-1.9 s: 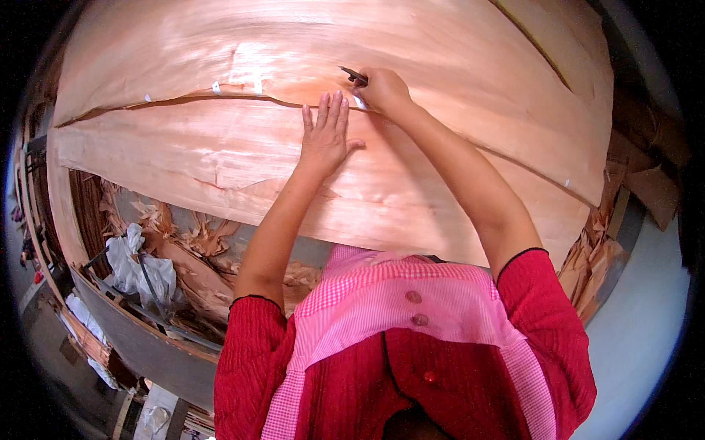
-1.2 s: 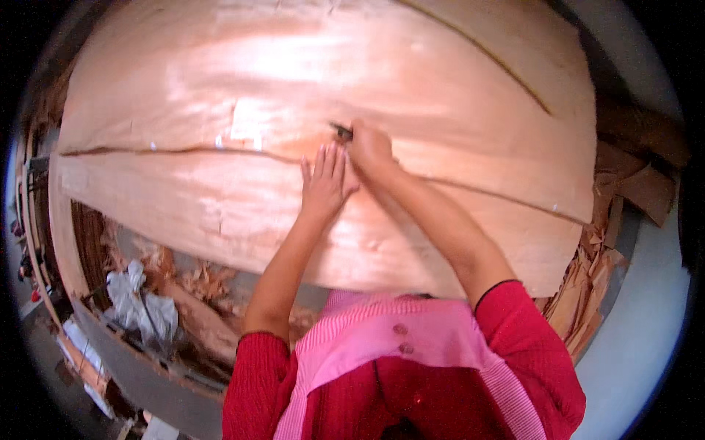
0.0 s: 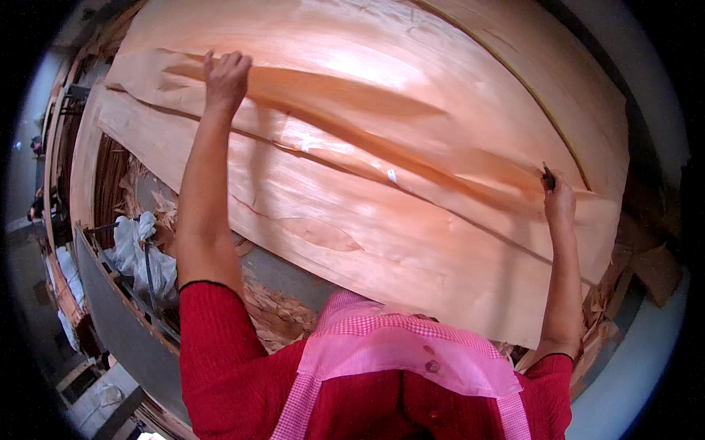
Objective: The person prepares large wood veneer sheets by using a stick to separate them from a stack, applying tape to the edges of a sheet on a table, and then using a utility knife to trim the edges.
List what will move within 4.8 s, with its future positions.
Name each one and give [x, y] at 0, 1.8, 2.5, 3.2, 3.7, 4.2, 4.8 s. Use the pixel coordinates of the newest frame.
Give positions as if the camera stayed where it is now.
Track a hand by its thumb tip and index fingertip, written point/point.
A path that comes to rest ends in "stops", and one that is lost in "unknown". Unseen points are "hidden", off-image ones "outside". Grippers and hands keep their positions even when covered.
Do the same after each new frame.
dark utility knife: [549, 178] [458, 311] [538, 345] [603, 249] [604, 246] [581, 302] [594, 289]
long bamboo stick: [522, 82] [522, 82] [522, 82] [522, 82] [591, 194] [539, 285] [560, 264]
smooth wood veneer sheet: [369, 88] [408, 160] [428, 135] stops
left hand: [244, 66]/[247, 63] [357, 253]/[364, 228] [476, 337]/[489, 327] [532, 335]/[538, 324] [503, 382]/[500, 378] [494, 390]/[491, 386] [509, 382]/[505, 378]
right hand: [546, 178]/[548, 174] [442, 308]/[439, 290] [536, 346]/[539, 335] [606, 251]/[610, 240] [603, 252]/[603, 243] [579, 305]/[581, 297] [590, 293]/[590, 287]

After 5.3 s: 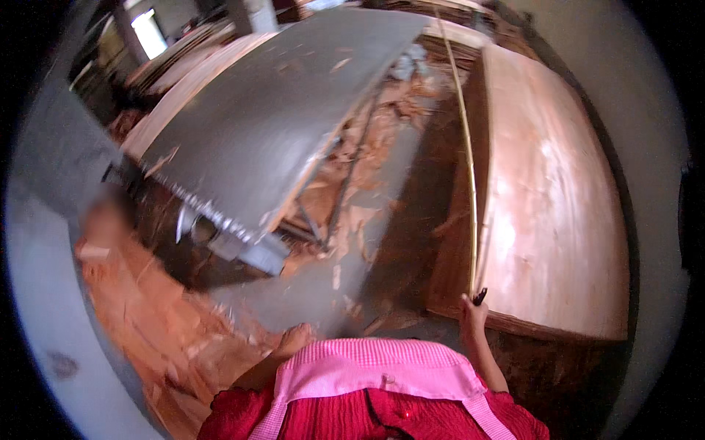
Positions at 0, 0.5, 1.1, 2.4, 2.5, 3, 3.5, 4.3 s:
dark utility knife: [480, 297] [324, 208] [197, 163] [144, 156] [144, 155] [135, 168] [133, 175] [128, 161]
long bamboo stick: [467, 143] [322, 105] [221, 95] [157, 127] [159, 131] [151, 141] [154, 132] [155, 104]
wrinkled wood veneer sheet: [185, 90] [185, 90] [185, 90] [185, 90] [185, 90] [185, 90] [163, 129] [158, 111]
left hand: [315, 338]/[311, 332] [233, 331]/[233, 332] [169, 321]/[172, 322] [111, 180]/[112, 180] [114, 170]/[115, 170] [148, 169]/[151, 166] [154, 163]/[158, 158] [138, 127]/[140, 130]
right hand: [463, 297]/[466, 299] [309, 210]/[313, 215] [191, 167]/[193, 169] [141, 156]/[141, 161] [143, 154]/[142, 158] [135, 168]/[137, 170] [135, 174]/[137, 175] [129, 160]/[130, 162]

